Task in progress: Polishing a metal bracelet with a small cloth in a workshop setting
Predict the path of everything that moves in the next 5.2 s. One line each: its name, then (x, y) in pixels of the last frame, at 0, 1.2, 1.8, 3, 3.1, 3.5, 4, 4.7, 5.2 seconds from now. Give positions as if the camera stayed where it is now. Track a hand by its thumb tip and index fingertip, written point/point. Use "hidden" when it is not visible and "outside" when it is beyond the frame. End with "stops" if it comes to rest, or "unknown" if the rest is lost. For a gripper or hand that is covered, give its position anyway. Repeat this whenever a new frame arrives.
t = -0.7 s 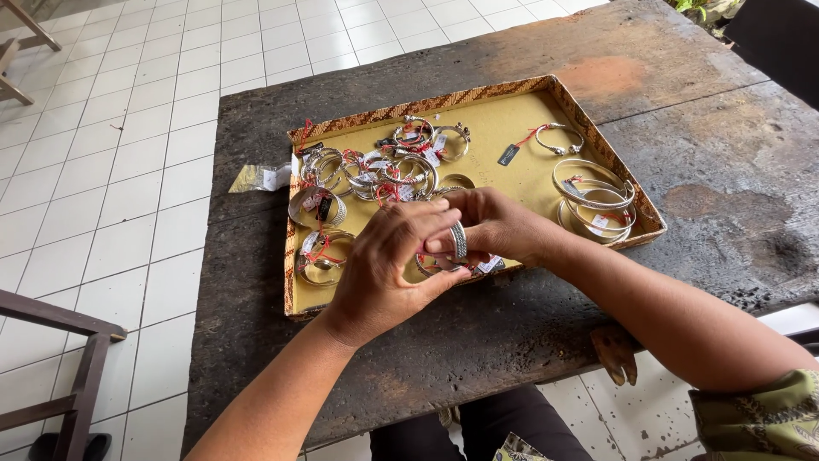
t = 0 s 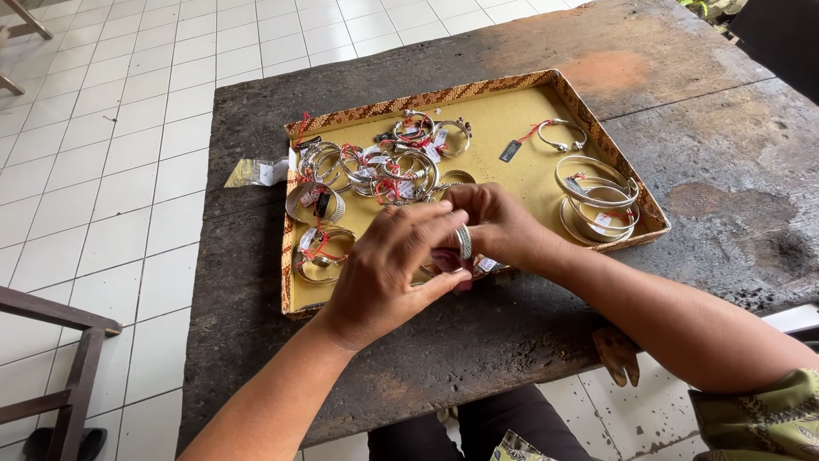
patterned silver cuff bracelet: (458, 242) (459, 244) (463, 248) (441, 248) (441, 243) (473, 245) (459, 244) (445, 255) (432, 234)
small maroon polishing cloth: (452, 265) (466, 267) (450, 262) (415, 227) (411, 229) (476, 284) (423, 263) (420, 239) (419, 208)
left hand: (466, 269)/(467, 213) (473, 270)/(466, 216) (475, 284)/(467, 225) (455, 246)/(443, 219) (462, 258)/(441, 215) (465, 263)/(478, 234) (478, 285)/(458, 220) (458, 256)/(447, 221) (424, 214)/(434, 200)
right hand: (428, 245)/(437, 233) (425, 254)/(433, 246) (432, 247)/(449, 238) (429, 223)/(441, 211) (430, 223)/(439, 205) (440, 262)/(441, 263) (426, 246)/(476, 231) (431, 224)/(455, 221) (441, 208)/(457, 201)

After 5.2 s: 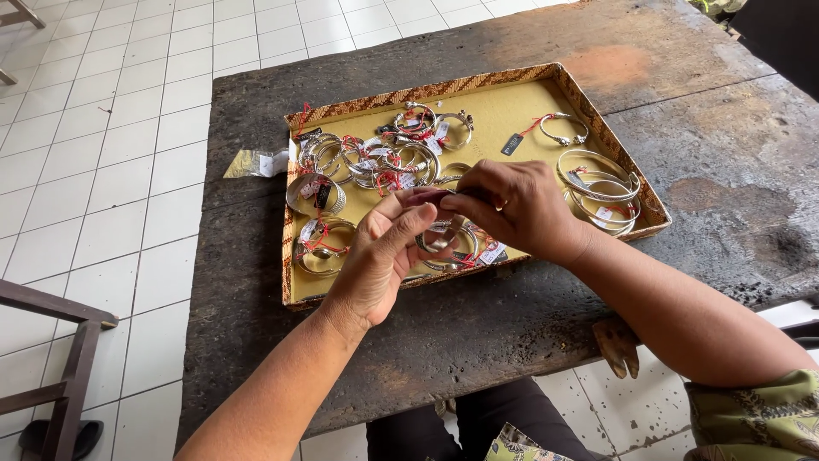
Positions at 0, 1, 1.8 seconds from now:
patterned silver cuff bracelet: (438, 225) (432, 221) (442, 205)
small maroon polishing cloth: (425, 199) (427, 208) (423, 180)
left hand: (430, 204)/(440, 191) (414, 195)/(438, 204) (425, 200)/(435, 197)
right hand: (447, 199)/(463, 193) (428, 209)/(447, 229) (446, 187)/(438, 174)

